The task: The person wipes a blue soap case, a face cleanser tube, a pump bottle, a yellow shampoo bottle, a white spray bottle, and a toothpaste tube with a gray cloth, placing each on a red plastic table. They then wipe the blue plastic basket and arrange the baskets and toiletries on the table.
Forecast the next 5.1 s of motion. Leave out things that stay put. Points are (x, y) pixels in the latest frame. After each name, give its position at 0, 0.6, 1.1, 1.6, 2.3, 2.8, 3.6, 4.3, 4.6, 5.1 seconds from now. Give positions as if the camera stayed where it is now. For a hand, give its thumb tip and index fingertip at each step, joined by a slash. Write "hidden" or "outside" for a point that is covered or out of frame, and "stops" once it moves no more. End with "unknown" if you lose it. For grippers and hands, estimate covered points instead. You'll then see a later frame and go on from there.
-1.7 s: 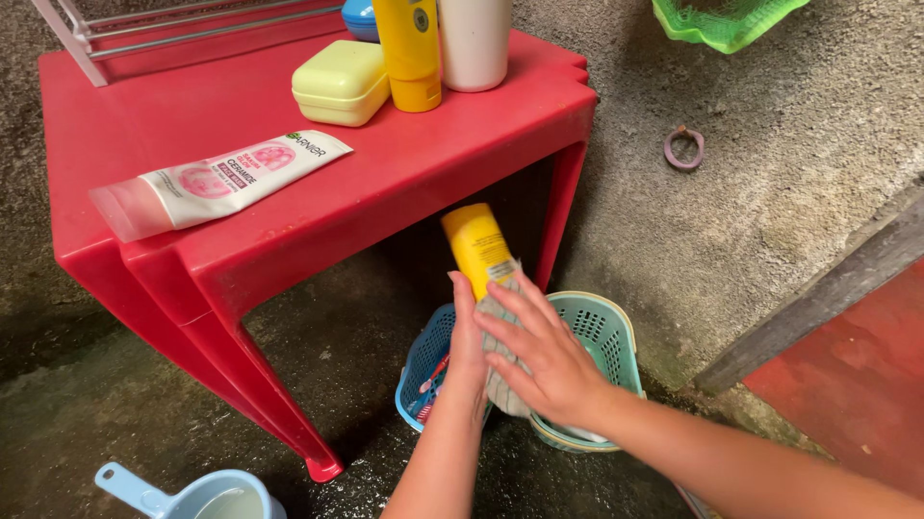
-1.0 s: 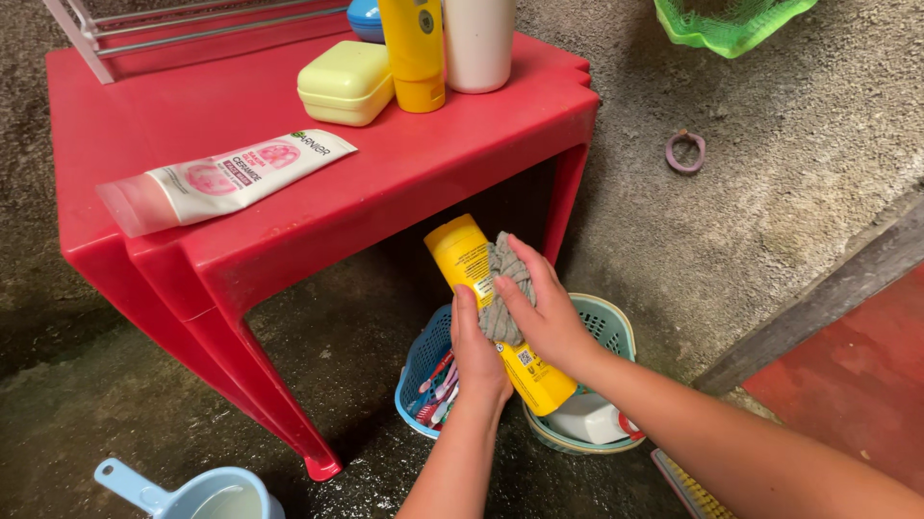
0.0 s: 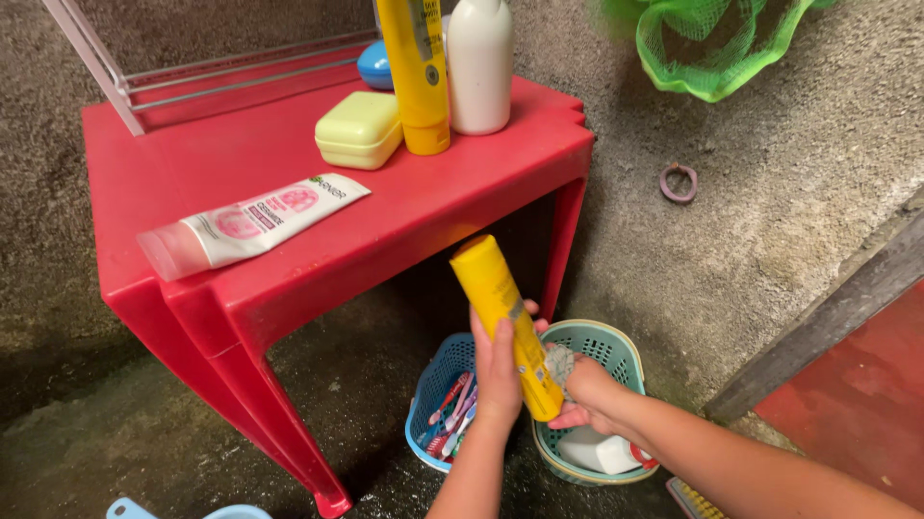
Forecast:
yellow shampoo bottle: (508, 326) outside outside outside (460, 88) (438, 189) stops
gray cloth: (559, 363) (598, 253) (608, 227) (605, 228) (627, 202) (635, 196) (608, 312) (625, 362) (638, 364) (646, 295)
white bottle with red pump: (603, 451) (603, 451) (603, 451) (603, 451) (603, 451) (603, 451) (603, 451) (603, 451) (632, 450) (603, 396)
left hand: (510, 321)/(494, 289) (650, 76)/outside (611, 29)/outside (585, 69)/outside (594, 135)/(512, 74) (619, 228)/(560, 132) (592, 342)/(557, 268) (568, 367)/(541, 339) (649, 486)/(616, 428) (601, 388)/(570, 369)
right hand: (551, 359)/(539, 364) (614, 219)/(608, 224) (626, 198)/(614, 202) (616, 202)/(607, 201) (665, 173)/(645, 168) (676, 152)/(655, 140) (600, 314)/(587, 289) (603, 355)/(599, 343) (611, 346)/(607, 335) (634, 275)/(640, 246)

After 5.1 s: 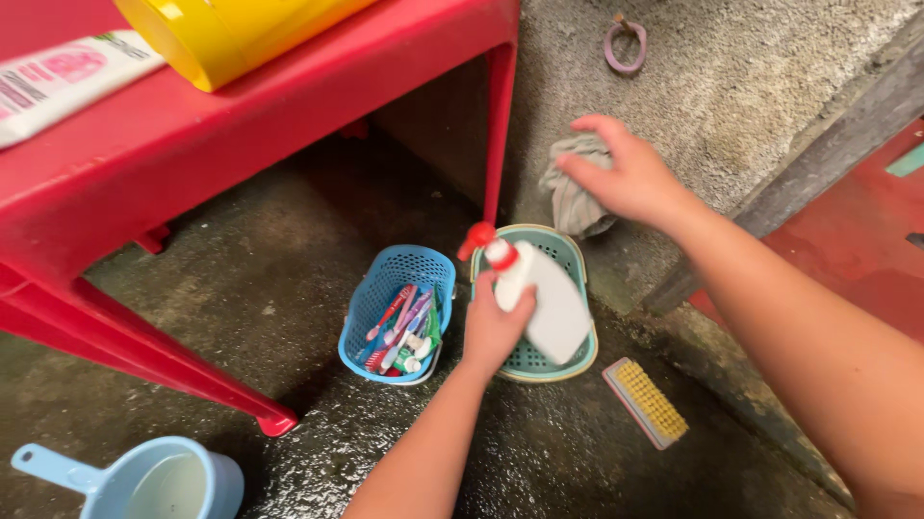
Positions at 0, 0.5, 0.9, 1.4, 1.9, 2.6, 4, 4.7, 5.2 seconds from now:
gray cloth: (577, 187) (466, 219) (421, 295) (433, 258) (485, 261) (488, 220) (511, 178) (490, 196) (506, 190)
white bottle with red pump: (541, 300) (498, 267) (430, 242) (451, 268) (416, 258) (501, 297) (477, 223) (470, 255) (473, 237)
left hand: (532, 291)/(503, 274) (421, 218)/(469, 201) (371, 214)/(418, 207) (398, 222)/(428, 211) (349, 237)/(370, 218) (486, 270)/(479, 242) (531, 279)/(423, 201) (475, 262)/(456, 196) (490, 270)/(466, 196)
right hand: (563, 164)/(573, 130) (465, 194)/(460, 151) (426, 311)/(400, 266) (435, 263)/(423, 215) (502, 234)/(491, 233) (448, 218)/(440, 189) (479, 153)/(496, 134) (479, 154)/(477, 144) (479, 165)/(492, 132)

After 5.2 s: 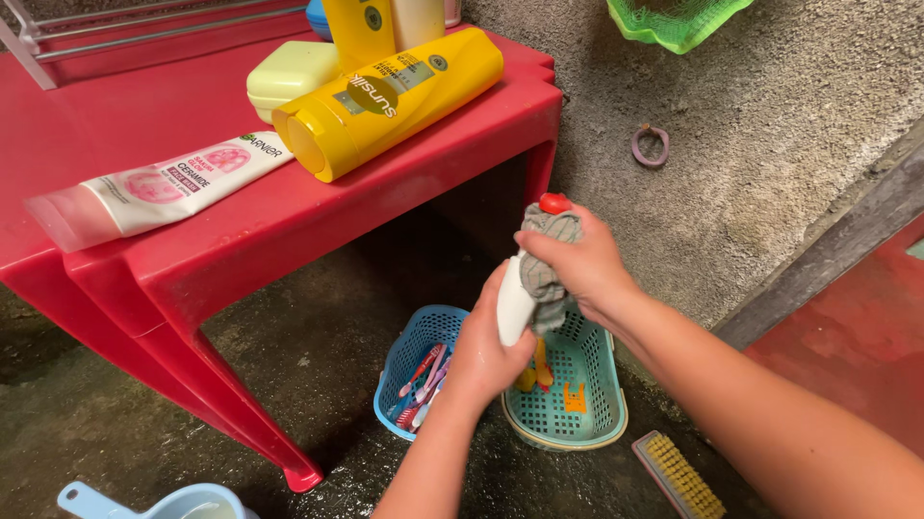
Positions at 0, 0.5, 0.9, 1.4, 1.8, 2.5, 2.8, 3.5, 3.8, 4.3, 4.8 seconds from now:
gray cloth: (546, 259) (543, 274) (556, 253) (567, 242) (545, 239) (542, 307) (500, 325) (475, 342) (483, 289) (545, 320) (491, 347)
white bottle with red pump: (515, 300) (518, 324) (497, 306) (513, 313) (519, 318) (439, 292) (435, 295) (468, 301) (527, 338) (462, 299) (473, 316)
left hand: (531, 331)/(509, 263) (539, 341)/(510, 276) (513, 323)/(481, 265) (515, 345)/(506, 280) (496, 298)/(489, 273) (402, 282)/(400, 276) (394, 290)/(394, 281) (425, 289)/(456, 276) (465, 291)/(492, 272) (398, 285)/(428, 269) (432, 296)/(487, 288)
right hand: (524, 238)/(534, 210) (519, 230)/(522, 229) (545, 213)/(557, 199) (570, 184)/(556, 197) (563, 212)/(548, 193) (564, 285)/(540, 293) (515, 310)/(512, 306) (487, 337)/(472, 304) (496, 290)/(471, 249) (561, 305)/(540, 277) (494, 332)/(481, 303)

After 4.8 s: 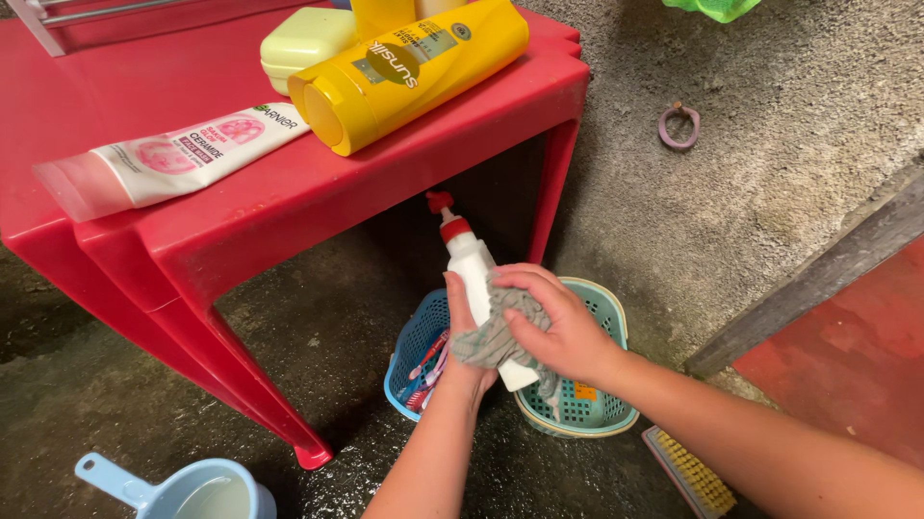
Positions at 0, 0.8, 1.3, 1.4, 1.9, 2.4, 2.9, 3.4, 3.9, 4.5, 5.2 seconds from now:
gray cloth: (505, 332) (523, 293) (568, 236) (593, 203) (557, 147) (191, 68) (229, 32) (494, 236) (527, 340) (491, 300) (509, 236)
white bottle with red pump: (484, 300) (479, 278) (567, 327) (571, 313) (437, 70) outside outside (139, 80) stops
crumpled green toothpaste tube: hidden hidden hidden hidden (457, 365) (457, 365) (457, 365) (457, 365) (457, 365) (451, 330) (401, 250)
left hand: (444, 278)/(500, 272) (437, 263)/(486, 246) (554, 304)/(551, 277) (577, 304)/(563, 266) (423, 38)/outside outside outside (487, 255)/(480, 241) (473, 402)/(453, 381) (458, 339)/(446, 331) (389, 284)/(411, 241)
right hand: (509, 316)/(497, 286) (537, 288)/(537, 251) (576, 201)/(568, 189) (617, 165)/(606, 152) (565, 86)/(527, 57) outside (165, 27)/outside (489, 254)/(477, 205) (513, 328)/(507, 312) (487, 298)/(487, 265) (504, 249)/(500, 202)

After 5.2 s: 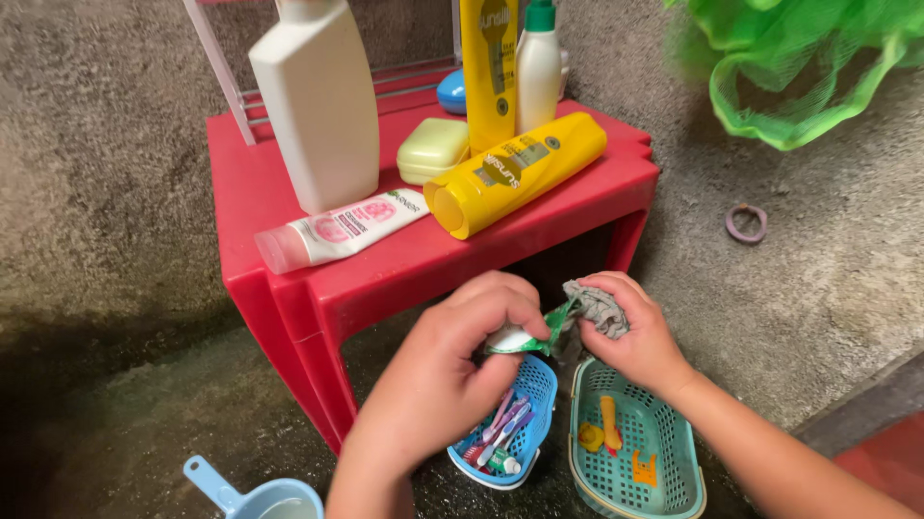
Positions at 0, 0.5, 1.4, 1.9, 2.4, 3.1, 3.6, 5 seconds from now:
gray cloth: (592, 314) (590, 316) (559, 329) (584, 361) (557, 377) (570, 412) (565, 340) (583, 323)
crumpled green toothpaste tube: (531, 332) (410, 120) (404, 184) stops
green Closeup toothpaste tube: (501, 460) (501, 460) (520, 464) (524, 464) (525, 342) (514, 363) (580, 421) (289, 202)
left hand: (517, 353)/(539, 327) (403, 154)/(418, 124) (552, 370)/(555, 366) (518, 482)/(535, 464) (539, 347)/(537, 341) (478, 316)/(490, 320) (531, 336)/(580, 330) (272, 212)/(268, 216)
right hand: (586, 325)/(586, 285) (583, 311)/(587, 275) (553, 334)/(561, 310) (576, 346)/(579, 328) (560, 362)/(557, 319) (561, 413)/(558, 388) (553, 348)/(567, 309) (587, 297)/(581, 291)

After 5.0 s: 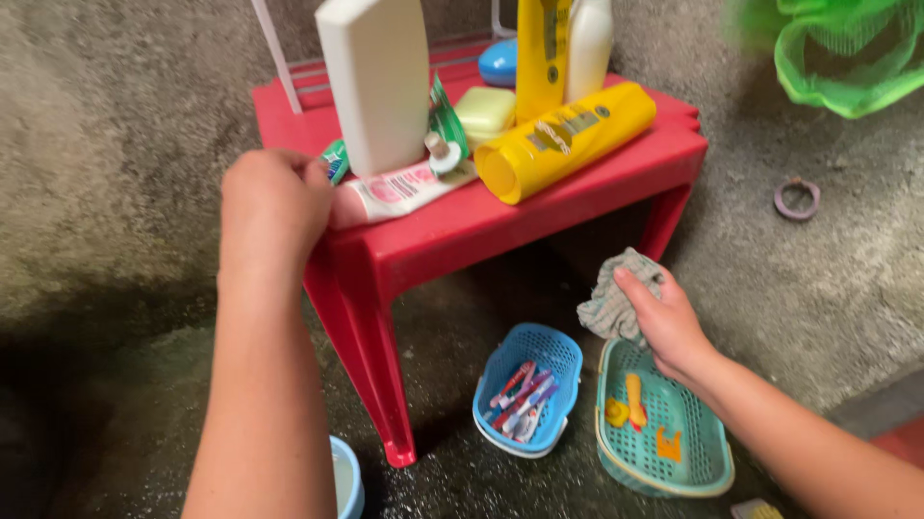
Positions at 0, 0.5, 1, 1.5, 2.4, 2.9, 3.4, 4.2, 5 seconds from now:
gray cloth: (618, 297) (630, 307) (686, 355) (690, 376) (758, 456) (758, 402) (770, 381) (659, 306) (671, 289)
green Closeup toothpaste tube: (333, 161) (345, 187) (345, 187) (345, 187) (345, 187) (345, 187) (345, 187) (345, 187) hidden
blue plastic basket: (528, 389) (528, 389) (528, 389) (570, 378) (688, 373) (681, 346) (669, 318) (589, 337) (612, 314)
bunch of toothbrushes: (521, 399) (521, 399) (521, 399) (563, 392) (673, 398) (658, 430) stops
left hand: (318, 171)/(313, 175) (594, 328)/(596, 314) (503, 418)/(473, 411) (518, 417)/(531, 420) (636, 431)/(648, 382) (614, 394)/(601, 360) (572, 382)/(539, 339) (511, 329)/(547, 324) (488, 311)/(498, 312)
right hand: (623, 271)/(617, 266) (621, 287)/(616, 285) (677, 333)/(677, 330) (673, 356)/(671, 352) (724, 436)/(716, 408) (740, 363)/(718, 366) (755, 328)/(722, 327) (659, 324)/(669, 284) (663, 311)/(661, 279)

